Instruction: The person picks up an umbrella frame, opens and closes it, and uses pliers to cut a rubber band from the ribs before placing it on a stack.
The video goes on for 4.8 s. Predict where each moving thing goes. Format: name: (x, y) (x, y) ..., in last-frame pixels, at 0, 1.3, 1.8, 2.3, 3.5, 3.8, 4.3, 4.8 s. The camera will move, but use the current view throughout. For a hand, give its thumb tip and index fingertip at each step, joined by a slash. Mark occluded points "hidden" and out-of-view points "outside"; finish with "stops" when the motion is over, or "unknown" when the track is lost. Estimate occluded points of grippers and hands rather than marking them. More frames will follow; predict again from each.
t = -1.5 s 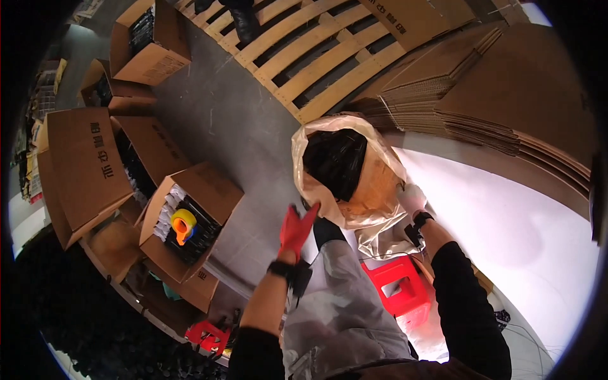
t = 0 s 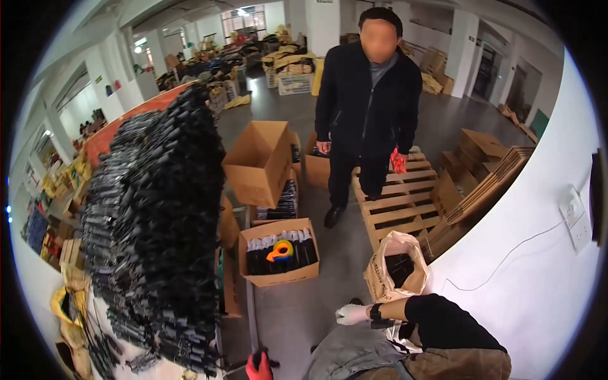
black folding umbrella frame: hidden (141, 357) (141, 357) (141, 357) outside (123, 360) (114, 346) (89, 339)
left hand: (264, 354)/(258, 348) (239, 379)/(227, 374) (186, 369)/(188, 367) (156, 346)/(157, 361) outside/(148, 376) (109, 365)/(115, 350) (134, 347)/(139, 338) (117, 335)/(119, 327)
right hand: (337, 322)/(339, 320) (194, 266)/(192, 263) (222, 337)/(222, 332) (286, 367)/(292, 360) (186, 379)/(180, 364) (159, 379)/(168, 366) (142, 358)/(147, 353) (150, 357)/(153, 361)

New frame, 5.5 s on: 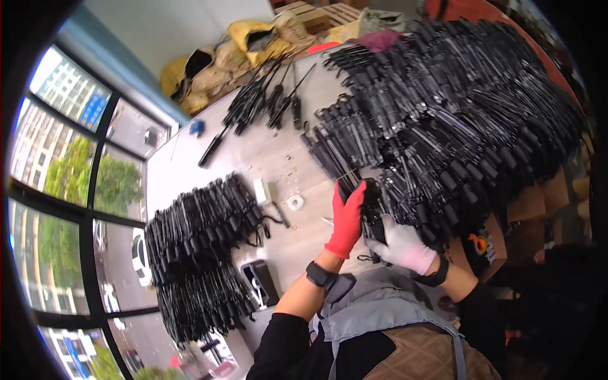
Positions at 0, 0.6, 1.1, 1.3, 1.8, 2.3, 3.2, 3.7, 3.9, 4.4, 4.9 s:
black folding umbrella frame: (366, 207) (316, 233) (321, 285) (320, 305) (258, 250) (231, 208) (241, 139) (318, 67) (324, 81) (336, 91) (240, 178)
left hand: (363, 185)/(354, 170) (346, 221)/(327, 214) (331, 264)/(317, 265) (330, 278)/(321, 279) (244, 235)/(262, 210) (239, 196)/(248, 170) (252, 146)/(235, 143) (341, 67)/(293, 66) (332, 87)/(302, 95) (355, 107)/(332, 106) (188, 173)/(209, 154)
right hand: (381, 229)/(388, 220) (339, 218)/(342, 215) (328, 225)/(334, 226) (327, 184)/(326, 194) (309, 248)/(308, 263) (294, 220)/(297, 208) (324, 167)/(307, 153) (334, 110)/(329, 88) (347, 125)/(341, 104) (369, 126)/(359, 122) (424, 184)/(410, 191)

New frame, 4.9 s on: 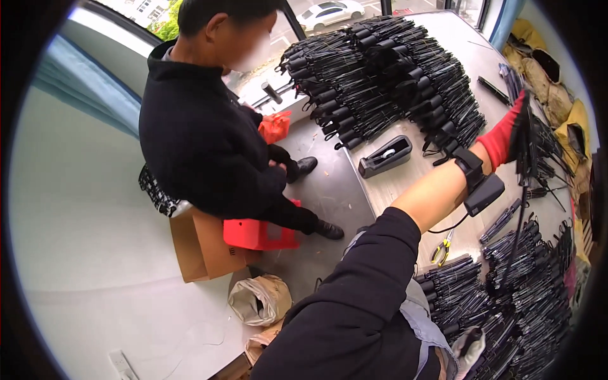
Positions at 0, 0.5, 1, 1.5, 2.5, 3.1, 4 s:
black folding umbrella frame: (523, 161) (554, 200) hidden (581, 264) (523, 122) (509, 107) (488, 123)
left hand: (523, 96)/(532, 117) (568, 190)/(565, 186) unknown
right hand: (488, 340)/(482, 325) (529, 267)/(516, 261) (556, 297)/(555, 286) (551, 284)/(554, 279) (485, 319)/(476, 308) (497, 303)/(480, 293) (500, 292)/(506, 274)

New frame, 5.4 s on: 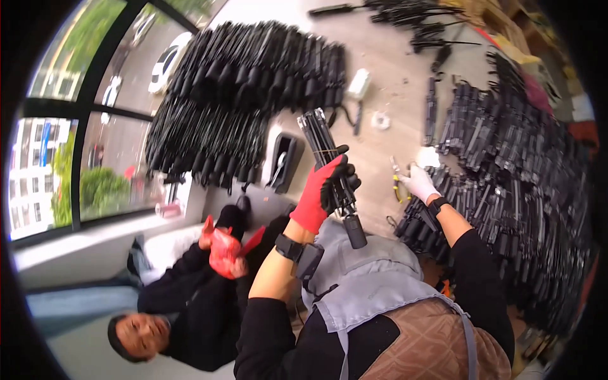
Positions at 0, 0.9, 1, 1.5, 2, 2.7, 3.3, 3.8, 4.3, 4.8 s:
black folding umbrella frame: (333, 176) (245, 157) (248, 155) (248, 155) (248, 155) hidden hidden hidden hidden hidden
black folding umbrella frame: (430, 112) (430, 112) (430, 112) (430, 112) (430, 112) (436, 131) (407, 173) (383, 181) stops
left hand: (342, 159)/(347, 151) (256, 158)/(235, 146) (259, 158)/(236, 142) (259, 163)/(234, 143) (304, 217)/(296, 205) (334, 224)/(324, 219) (413, 207)/(405, 174) (394, 200)/(398, 192) (392, 193)/(401, 192) (390, 189)/(401, 181)
right hand: (397, 176)/(408, 169) (401, 193)/(407, 186) (405, 197)/(410, 191) (411, 209)/(412, 203) (414, 173)/(416, 170) (437, 137)/(435, 138) (440, 125)/(419, 114) (396, 147)/(370, 137) (395, 136)/(371, 131) (391, 122)/(364, 118)

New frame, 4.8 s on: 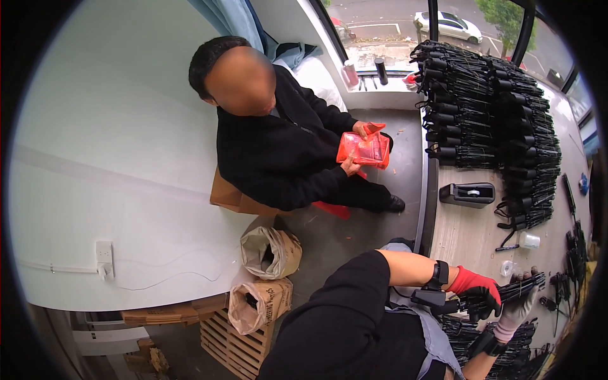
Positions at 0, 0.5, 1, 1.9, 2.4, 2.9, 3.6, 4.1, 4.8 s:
black folding umbrella frame: (497, 295) (498, 285) (486, 287) (489, 284) (489, 284) (488, 280) (494, 269) (500, 287) (537, 322)
left hand: (497, 305)/(497, 310) (505, 299)/(508, 283) (500, 293)/(504, 286) (506, 269)/(501, 279) (503, 273)/(497, 278) (492, 286)/(497, 276) (494, 285)/(508, 265) (520, 300)/(518, 297) (561, 295)/(557, 314)
right hand: (537, 288)/(535, 267) (531, 276)/(529, 263) (518, 275)/(516, 262) (515, 268)/(512, 260) (511, 270)/(514, 259) (498, 281)/(513, 263) (508, 305)/(505, 305) (520, 350)/(522, 345) (509, 347)/(501, 328)

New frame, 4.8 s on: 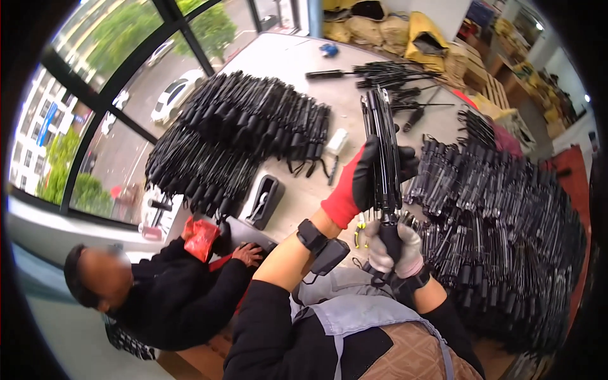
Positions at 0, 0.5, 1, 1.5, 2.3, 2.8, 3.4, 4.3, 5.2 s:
black folding umbrella frame: (385, 171) (378, 164) (368, 145) (428, 100) (441, 126) (363, 94) (442, 111) (458, 152) (376, 127)
left hand: (362, 137)/(389, 137) (381, 154)/(399, 147) (383, 138)/(393, 138) (436, 99)/(427, 91) (457, 153)/(433, 113) (331, 31)/(352, 44) (465, 131)/(449, 100) (446, 158)/(427, 128) (354, 86)/(365, 93)
right hand: (398, 212)/(371, 222) (393, 216)/(402, 208) (383, 196)/(379, 196) (425, 162)/(416, 158) (457, 170)/(443, 165) (426, 253)/(428, 239) (439, 186)/(446, 170) (443, 182)/(431, 176) (423, 230)/(424, 212)

